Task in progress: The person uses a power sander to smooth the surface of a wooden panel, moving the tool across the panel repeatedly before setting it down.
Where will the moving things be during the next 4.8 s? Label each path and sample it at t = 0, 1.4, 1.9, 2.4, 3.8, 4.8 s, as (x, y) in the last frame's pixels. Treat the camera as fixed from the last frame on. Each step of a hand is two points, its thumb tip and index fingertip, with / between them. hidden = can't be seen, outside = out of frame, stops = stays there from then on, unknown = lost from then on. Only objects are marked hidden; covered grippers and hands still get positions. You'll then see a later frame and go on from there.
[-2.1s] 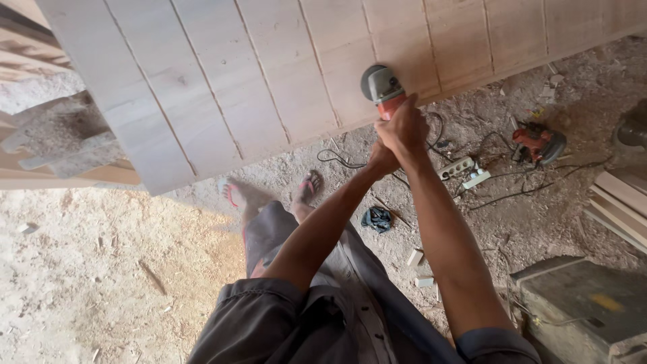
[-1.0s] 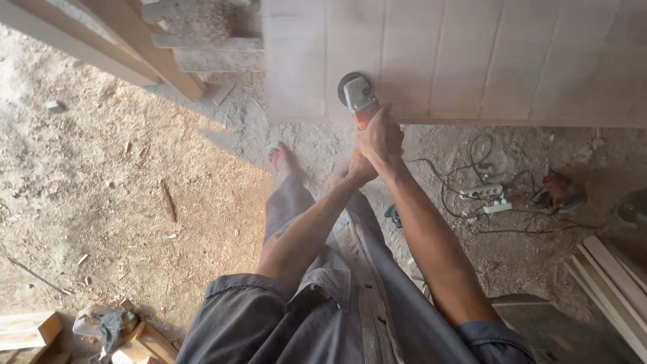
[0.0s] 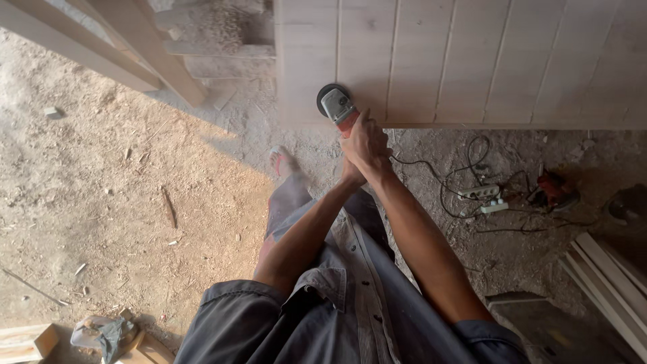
red and silver disc sander: (342, 111) (518, 110) (499, 118) (443, 122) (278, 131) (343, 121)
left hand: (384, 151)/(372, 138) (523, 165)/(514, 152) (505, 174)/(497, 163) (459, 176)/(452, 167) (323, 166)/(314, 155) (381, 166)/(376, 154)
right hand: (344, 134)/(365, 112) (508, 131)/(547, 119) (489, 142)/(526, 132) (441, 146)/(471, 132) (281, 155)/(299, 130) (344, 144)/(367, 125)

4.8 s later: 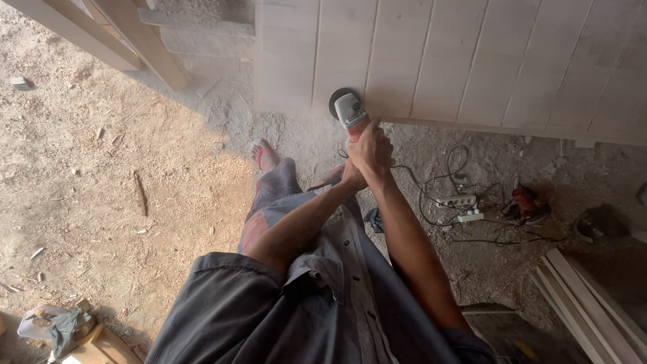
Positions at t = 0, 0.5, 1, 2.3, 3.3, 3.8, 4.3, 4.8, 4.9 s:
red and silver disc sander: (353, 116) (401, 116) (448, 117) (363, 95) (607, 155) outside outside outside outside
left hand: (386, 165)/(381, 154) (426, 165)/(418, 153) (463, 168)/(454, 156) (406, 142)/(394, 130) (425, 138)/(410, 135) (521, 126)/(505, 124) outside outside outside
right hand: (353, 139)/(377, 121) (396, 138)/(426, 122) (440, 137)/(472, 127) (364, 115)/(385, 97) (584, 156)/(608, 163) (642, 1)/outside outside outside outside

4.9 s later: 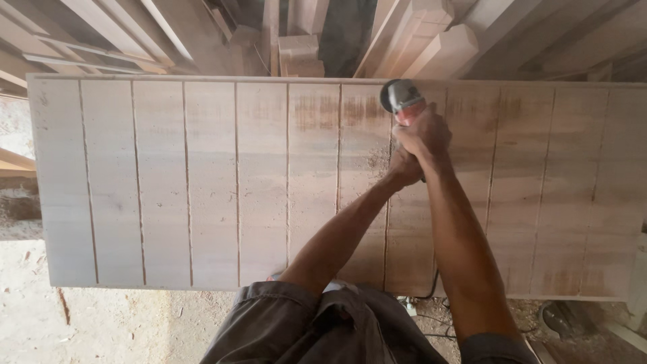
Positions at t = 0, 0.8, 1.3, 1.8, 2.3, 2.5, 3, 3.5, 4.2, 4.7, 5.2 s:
red and silver disc sander: (407, 106) (390, 107) (346, 106) (425, 108) (487, 110) (502, 111) (533, 115) (526, 112) (358, 117) (345, 126) (412, 132)
left hand: (434, 153)/(422, 135) (426, 152)/(417, 139) (387, 151)/(382, 142) (461, 156)/(451, 144) (513, 169)/(503, 155) (524, 171)/(515, 157) (542, 180)/(534, 165) (529, 182)/(523, 165) (395, 168)/(388, 155) (388, 165)/(383, 156) (447, 177)/(440, 165)
right hand: (397, 130)/(425, 110) (385, 133)/(412, 108) (348, 132)/(369, 104) (424, 135)/(451, 110) (481, 137)/(513, 117) (495, 137)/(526, 118) (519, 139)/(555, 124) (507, 139)/(548, 124) (357, 144)/(377, 120) (347, 153)/(366, 127) (411, 157)/(435, 135)

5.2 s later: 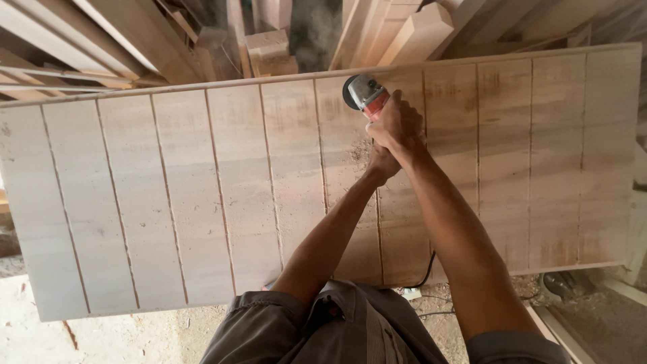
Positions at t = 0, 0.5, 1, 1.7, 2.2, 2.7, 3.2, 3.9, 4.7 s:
red and silver disc sander: (371, 99) (440, 94) (493, 94) (417, 102) (331, 115) (280, 124) (340, 119) (425, 123) (498, 135)
left hand: (413, 143)/(405, 131) (469, 148)/(462, 138) (503, 154)/(496, 145) (444, 162)/(439, 155) (377, 166)/(371, 157) (327, 158)/(327, 152) (385, 161)/(379, 150) (458, 176)/(451, 163) (505, 193)/(500, 179)
right hand: (373, 127)/(395, 99) (435, 121)/(464, 99) (478, 123)/(514, 107) (414, 132)/(442, 109) (337, 145)/(356, 119) (291, 148)/(303, 122) (347, 146)/(364, 119) (426, 153)/(451, 128) (482, 161)/(519, 147)

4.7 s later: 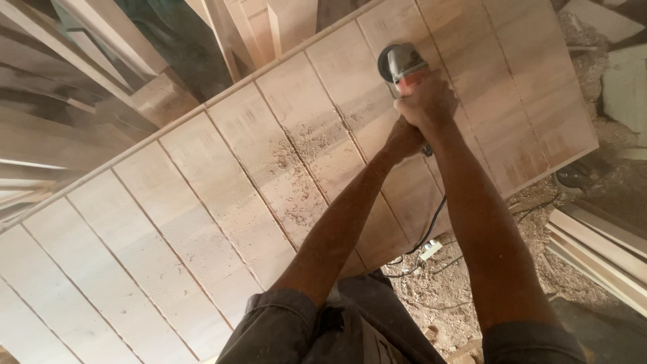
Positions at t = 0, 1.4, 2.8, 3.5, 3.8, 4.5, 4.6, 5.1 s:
red and silver disc sander: (408, 73) (224, 130) (371, 93) (385, 91) (318, 117) (231, 145) (223, 147) (287, 141)
left hand: (435, 132)/(429, 117) (283, 165)/(279, 157) (415, 136)/(406, 123) (415, 145)/(408, 133) (365, 161)/(357, 150) (292, 170)/(289, 167) (287, 172)/(286, 169) (347, 171)/(341, 161)
right hand: (399, 106)/(433, 78) (239, 159)/(245, 129) (380, 121)/(400, 92) (384, 125)/(410, 96) (328, 151)/(346, 117) (246, 177)/(250, 140) (241, 180)/(244, 144) (301, 173)/(310, 140)

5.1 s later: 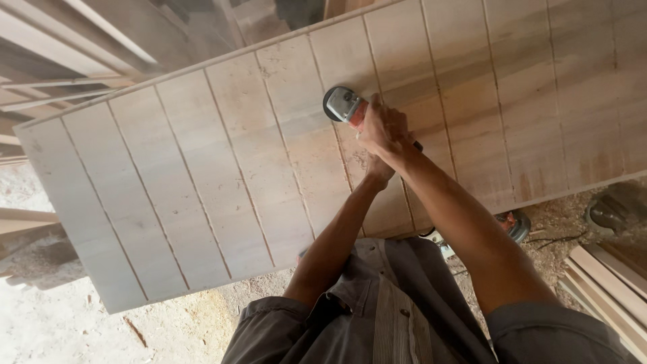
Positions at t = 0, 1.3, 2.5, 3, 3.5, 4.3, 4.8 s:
red and silver disc sander: (351, 109) (479, 101) (359, 120) (329, 118) (373, 118) (440, 88) (449, 90)
left hand: (404, 145)/(397, 136) (501, 159)/(495, 146) (404, 160)/(395, 148) (379, 153)/(374, 146) (421, 151)/(411, 140) (490, 137)/(480, 125) (481, 147)/(472, 135)
right hand: (365, 139)/(378, 107) (473, 130)/(506, 107) (368, 146)/(382, 120) (343, 142)/(352, 115) (382, 143)/(395, 115) (447, 119)/(470, 88) (448, 121)/(477, 92)

